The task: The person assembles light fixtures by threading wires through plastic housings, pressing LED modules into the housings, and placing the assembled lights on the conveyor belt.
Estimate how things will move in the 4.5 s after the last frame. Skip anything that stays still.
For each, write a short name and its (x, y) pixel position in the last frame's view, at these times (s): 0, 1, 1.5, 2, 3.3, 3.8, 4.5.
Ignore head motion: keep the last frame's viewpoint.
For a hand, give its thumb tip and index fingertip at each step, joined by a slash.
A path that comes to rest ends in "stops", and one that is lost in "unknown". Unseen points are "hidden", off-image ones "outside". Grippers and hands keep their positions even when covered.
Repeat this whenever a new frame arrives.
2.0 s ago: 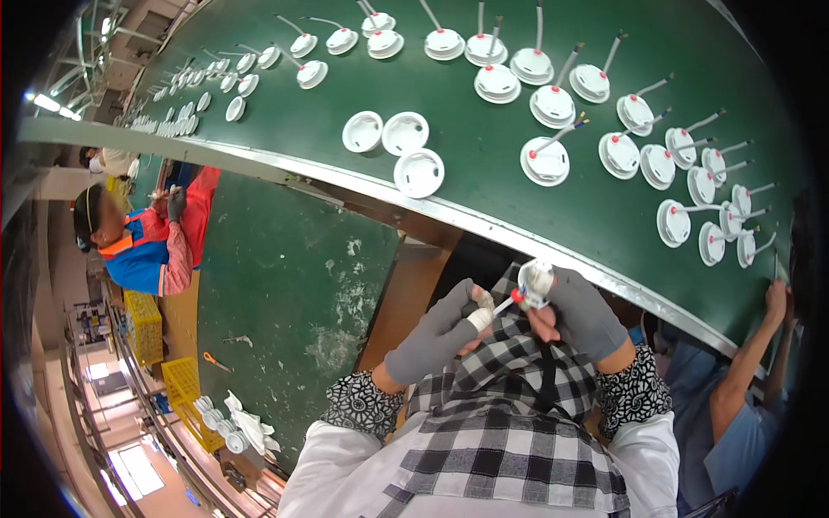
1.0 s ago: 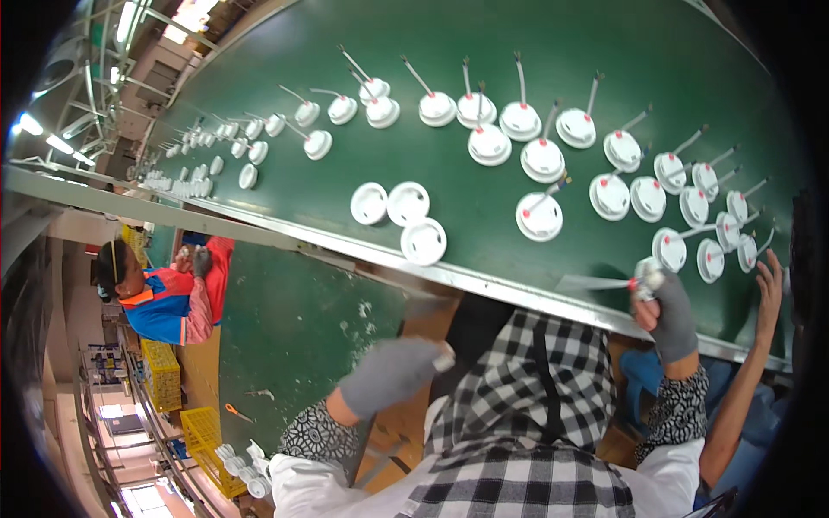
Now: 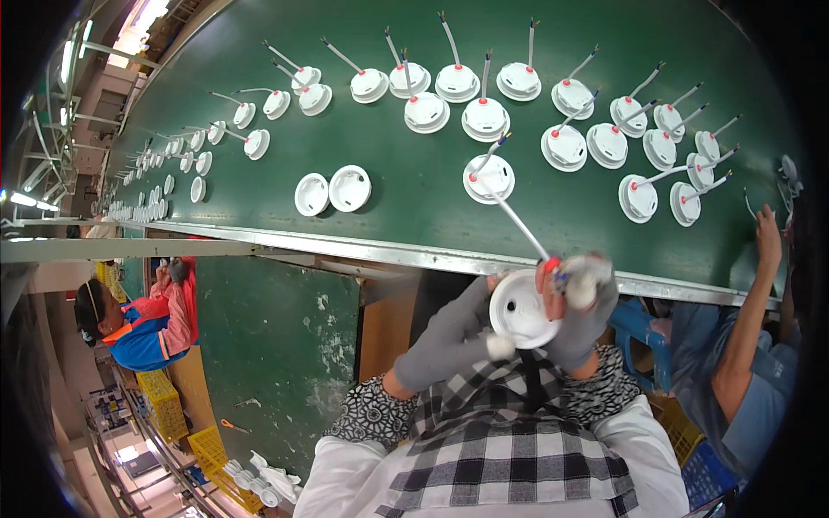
LED module with grey wire and red grommet: (570, 275) (550, 335) (476, 337) (480, 342) (498, 375) (520, 394) (516, 423)
white round plastic housing: (525, 308) (460, 319) (474, 333) (479, 342) (505, 373) (533, 393) (526, 421)
left hand: (506, 332)/(501, 278) (469, 340)/(439, 298) (484, 366)/(453, 303) (448, 361)/(452, 330) (468, 378)/(467, 382) (475, 372)/(488, 399) (477, 385)/(458, 421)
right hand: (551, 288)/(558, 273) (538, 337)/(538, 337) (474, 370)/(495, 295) (473, 379)/(490, 300) (502, 402)/(495, 344) (519, 428)/(520, 377) (518, 452)/(514, 411)

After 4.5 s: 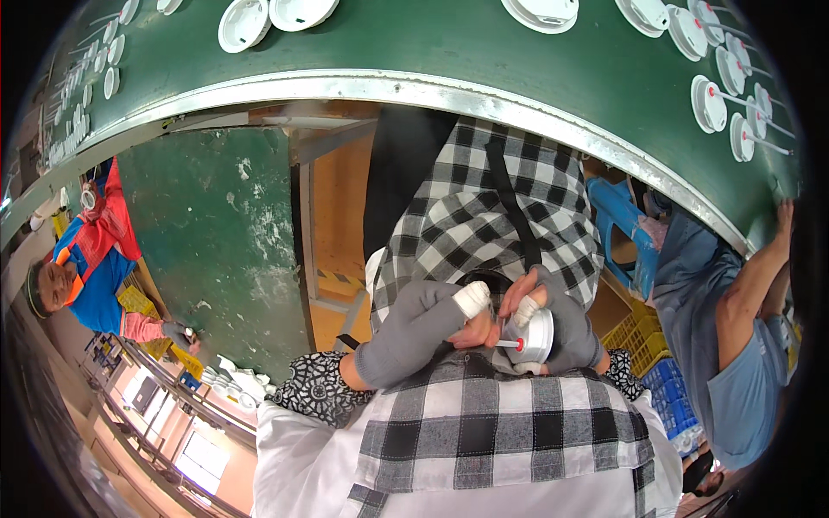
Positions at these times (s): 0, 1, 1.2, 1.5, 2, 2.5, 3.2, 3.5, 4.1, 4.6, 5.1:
LED module with grey wire and red grommet: (522, 342) (505, 263) (492, 271) (490, 279) (489, 281) (492, 264) (487, 256) (503, 258) (509, 264) (504, 256) (497, 254)
white round plastic housing: (532, 335) (504, 259) (488, 265) (483, 278) (484, 280) (487, 262) (477, 254) (492, 258) (505, 266) (506, 259) (501, 254)
left hand: (474, 287)/(446, 337) (507, 306)/(487, 211) (504, 331)/(482, 215) (497, 343)/(481, 224) (497, 345)/(479, 225) (511, 326)/(476, 211) (510, 304)/(448, 212) (529, 326)/(467, 212) (513, 296)/(492, 206) (494, 268)/(495, 210) (507, 321)/(499, 213)
right hand: (518, 374)/(518, 320) (503, 303)/(516, 207) (530, 311)/(526, 271) (523, 323)/(522, 301) (524, 320)/(521, 301) (527, 307)/(520, 291) (533, 299)/(530, 278) (550, 314)/(537, 280) (548, 279)/(527, 254) (536, 253)/(511, 232) (507, 248)/(482, 231)

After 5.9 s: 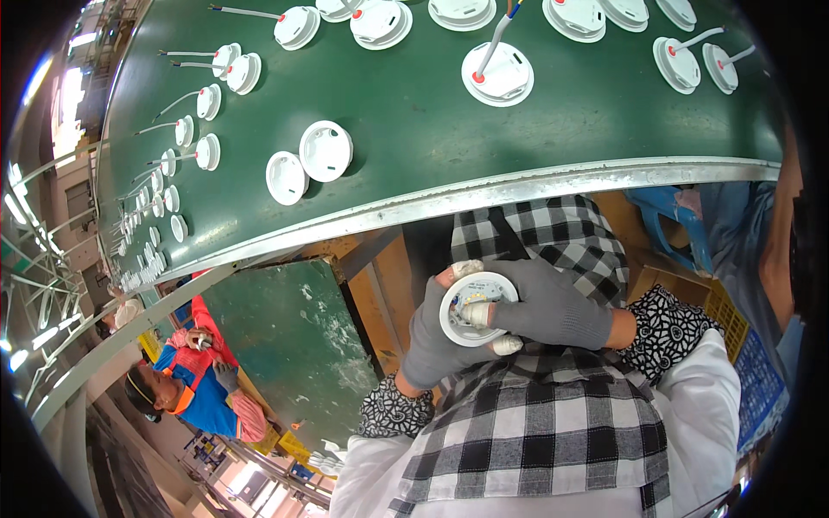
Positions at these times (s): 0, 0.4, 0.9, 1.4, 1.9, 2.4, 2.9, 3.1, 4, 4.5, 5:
LED module with grey wire and red grommet: (475, 308) (474, 308) (482, 307) (450, 180) (372, 116) stops
white round plastic housing: (478, 308) (476, 308) (486, 307) (474, 192) (382, 112) stops
white round plastic housing: (179, 228) (179, 228) (179, 228) (179, 228) (179, 228) (191, 222) (231, 209) stops
left hand: (515, 344)/(465, 270) (520, 344)/(466, 268) (524, 343)/(472, 267) (384, 265)/(312, 242) (227, 210)/(214, 216) (193, 205)/(177, 233) (254, 187)/(212, 203) (249, 213)/(223, 233) (268, 204)/(250, 222) (278, 202)/(262, 214) (299, 221)/(286, 221)
right hand: (481, 315)/(471, 290) (484, 310)/(467, 291) (484, 304)/(471, 279) (511, 181)/(484, 162) (491, 170)/(472, 152) (500, 180)/(490, 168) (499, 192)/(487, 174) (458, 270)/(447, 260) (467, 206)/(467, 206) (498, 201)/(504, 204) (533, 215)/(535, 219)

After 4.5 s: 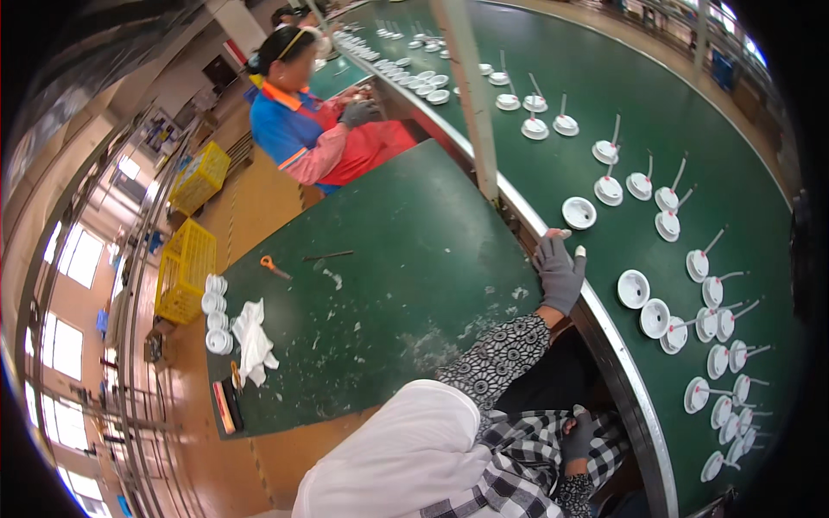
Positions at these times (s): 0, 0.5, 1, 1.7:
left hand: (579, 250)/(566, 235) (583, 279)/(577, 265) (556, 411)/(565, 405) (544, 406)/(551, 397)
right hand: (577, 410)/(577, 415) (567, 438)/(564, 441) (559, 435)/(552, 436) (573, 422)/(578, 419)

